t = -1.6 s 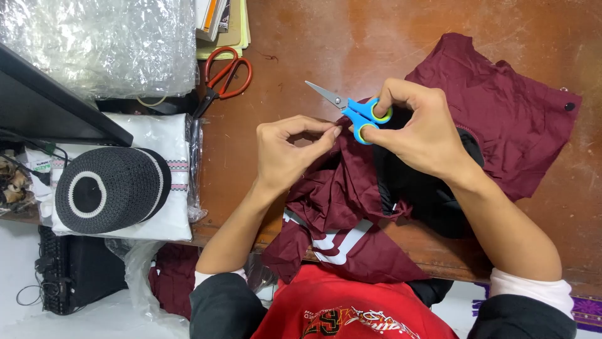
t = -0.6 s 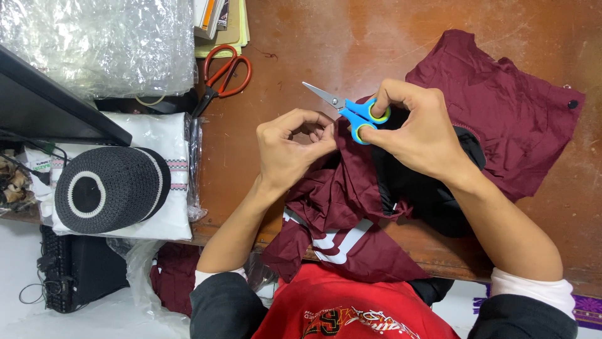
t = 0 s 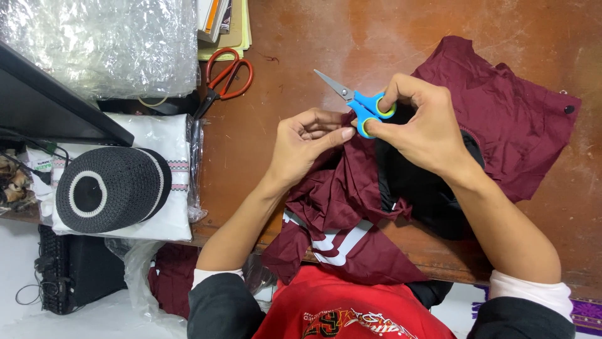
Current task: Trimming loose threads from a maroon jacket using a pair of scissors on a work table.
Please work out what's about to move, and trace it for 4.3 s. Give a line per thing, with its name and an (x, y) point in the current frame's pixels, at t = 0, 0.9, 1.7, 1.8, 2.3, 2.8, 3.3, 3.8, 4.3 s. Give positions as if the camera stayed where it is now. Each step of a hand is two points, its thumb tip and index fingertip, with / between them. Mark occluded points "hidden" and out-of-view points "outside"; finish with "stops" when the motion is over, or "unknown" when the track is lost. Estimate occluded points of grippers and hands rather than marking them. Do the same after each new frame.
blue-handled scissors: (357, 103) (388, 127) (398, 116) (406, 115) (403, 122) (398, 121) (411, 110) (423, 131) (410, 130)
right hand: (370, 122)/(387, 115) (411, 135)/(421, 120) (426, 123)/(442, 118) (438, 122)/(445, 113) (431, 132)/(444, 118) (427, 128)/(437, 121) (437, 113)/(456, 113) (449, 139)/(462, 125) (435, 140)/(448, 124)

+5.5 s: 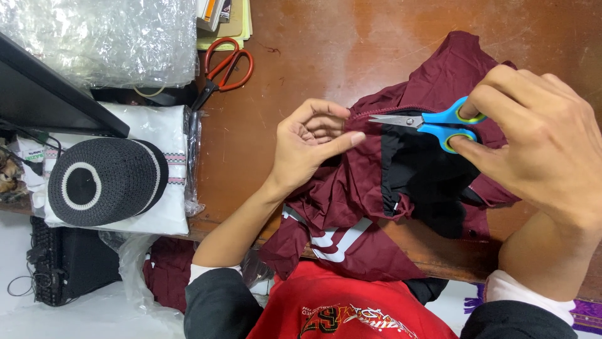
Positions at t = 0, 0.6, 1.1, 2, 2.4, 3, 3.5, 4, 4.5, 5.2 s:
blue-handled scissors: (428, 122) (424, 136) (416, 142) (369, 98) (373, 92) (373, 91) (369, 91) (369, 91) (366, 93) (395, 97)
left hand: (359, 141)/(345, 116) (346, 143)/(354, 121) (349, 143)/(354, 117) (350, 135)/(349, 120) (348, 139)/(349, 125) (349, 131)/(347, 130) (342, 127)/(344, 128) (345, 131)/(344, 128) (344, 131)/(340, 132) (337, 128)/(339, 129)
right hand: (452, 127)/(468, 117) (449, 148)/(463, 127) (443, 157)/(455, 134) (375, 125)/(399, 109) (376, 121)/(401, 109) (376, 120)/(400, 107) (374, 117)/(396, 106) (372, 119)/(394, 106) (368, 121)/(391, 108) (410, 111)/(424, 98)

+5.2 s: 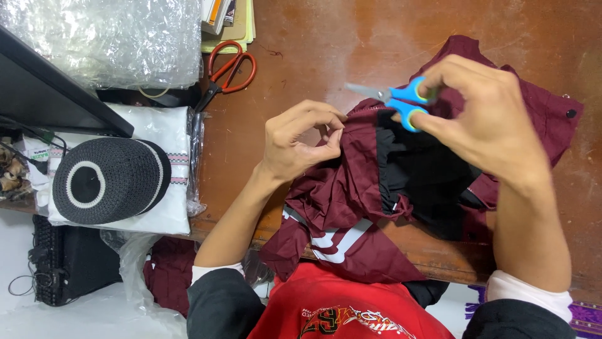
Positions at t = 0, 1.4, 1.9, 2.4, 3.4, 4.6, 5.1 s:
blue-handled scissors: (395, 99) (396, 146) (425, 113) (412, 122) (366, 98) (358, 104) (390, 132)
left hand: (337, 129)/(340, 130) (340, 139)/(341, 135) (297, 94)/(299, 98) (351, 161)/(348, 131) (353, 137)/(350, 115) (340, 131)/(337, 126) (336, 126)/(335, 124)
right hand: (409, 113)/(423, 100) (417, 160)/(431, 147) (454, 129)/(470, 119) (439, 129)/(451, 119) (367, 128)/(391, 90) (365, 128)/(386, 92) (411, 154)/(426, 136)

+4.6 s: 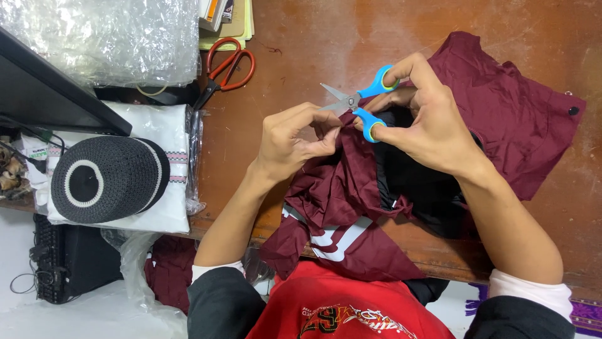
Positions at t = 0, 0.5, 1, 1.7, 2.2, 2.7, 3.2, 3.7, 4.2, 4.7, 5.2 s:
blue-handled scissors: (357, 102) (391, 130) (388, 137) (406, 103) (381, 98) (370, 88) (368, 88) (372, 76) (366, 80) (391, 106) (387, 111)
maroon jacket with black lining: (410, 167) (409, 167) (409, 166) (410, 165) (409, 166) (405, 164) (394, 163) stops
left hand: (339, 129)/(336, 124) (336, 124)/(334, 122) (337, 126)/(334, 124) (282, 74)/(279, 90) (352, 148)/(337, 142) (346, 125)/(340, 112) (345, 119)/(331, 92) (344, 117)/(340, 105) (347, 114)/(338, 108) (338, 118)/(325, 111) (337, 117)/(323, 111)
right hand: (364, 126)/(386, 89) (412, 152)/(427, 133) (410, 157)/(422, 136) (431, 116)/(450, 109) (388, 120)/(409, 107) (370, 115)/(386, 100) (350, 111)/(371, 114) (361, 107)/(384, 102) (355, 108)/(374, 103) (413, 128)/(421, 107) (408, 126)/(417, 110)

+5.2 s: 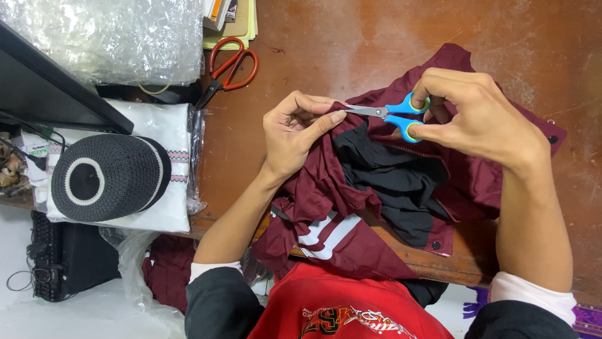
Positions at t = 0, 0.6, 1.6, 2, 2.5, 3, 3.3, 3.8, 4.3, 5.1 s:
blue-handled scissors: (390, 114) (395, 98) (396, 103) (396, 104) (396, 102) (397, 102) (390, 106) (391, 105) (392, 105) (356, 102)
left hand: (340, 119)/(327, 113) (338, 118)/(324, 111) (343, 118)/(340, 99) (342, 116)/(341, 104) (341, 116)/(341, 103) (343, 117)/(340, 105) (342, 116)/(340, 104) (343, 118)/(342, 108) (344, 119)/(342, 108) (333, 111)/(334, 118)
right hand: (411, 129)/(421, 113) (410, 113)/(423, 105) (420, 113)/(428, 100) (419, 112)/(428, 100) (421, 102)/(433, 100) (423, 112)/(430, 98) (414, 114)/(425, 101) (413, 107)/(427, 100) (416, 98)/(432, 98) (358, 129)/(375, 117)

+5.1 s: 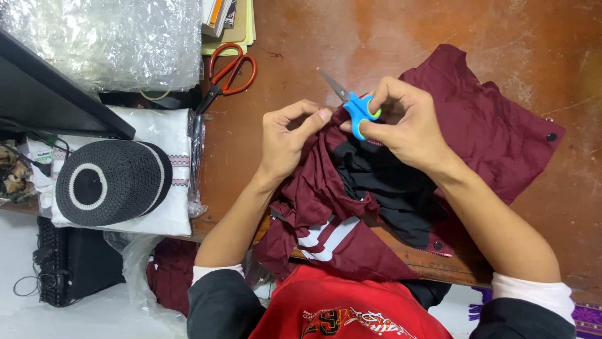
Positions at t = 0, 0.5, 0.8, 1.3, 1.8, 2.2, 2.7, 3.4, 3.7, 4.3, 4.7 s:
blue-handled scissors: (352, 104) (355, 107) (357, 104) (399, 103) (415, 155) (451, 149) (508, 124) (576, 95) (565, 98) outside outside
maroon jacket with black lining: (393, 166) (394, 167) (395, 169) (381, 170) (361, 155) (366, 147) (432, 105) (411, 165) (423, 179) (413, 186) (422, 183)
left hand: (329, 113)/(330, 119) (338, 120)/(358, 113) (347, 150)/(346, 122) (305, 125)/(311, 112) (237, 85)/(223, 72) (232, 74)/(234, 66) outside (373, 177)/(323, 184) (338, 175)/(325, 181) (336, 122)/(367, 87) (380, 110)/(394, 36)
right hand: (354, 130)/(370, 118) (354, 132)/(369, 118) (362, 128)/(377, 115) (409, 126)/(430, 119) (425, 169)/(442, 170) (454, 164)/(472, 159) outside (561, 113)/(593, 102) (565, 117)/(578, 108) (459, 139)/(497, 45) (518, 29)/(493, 52)

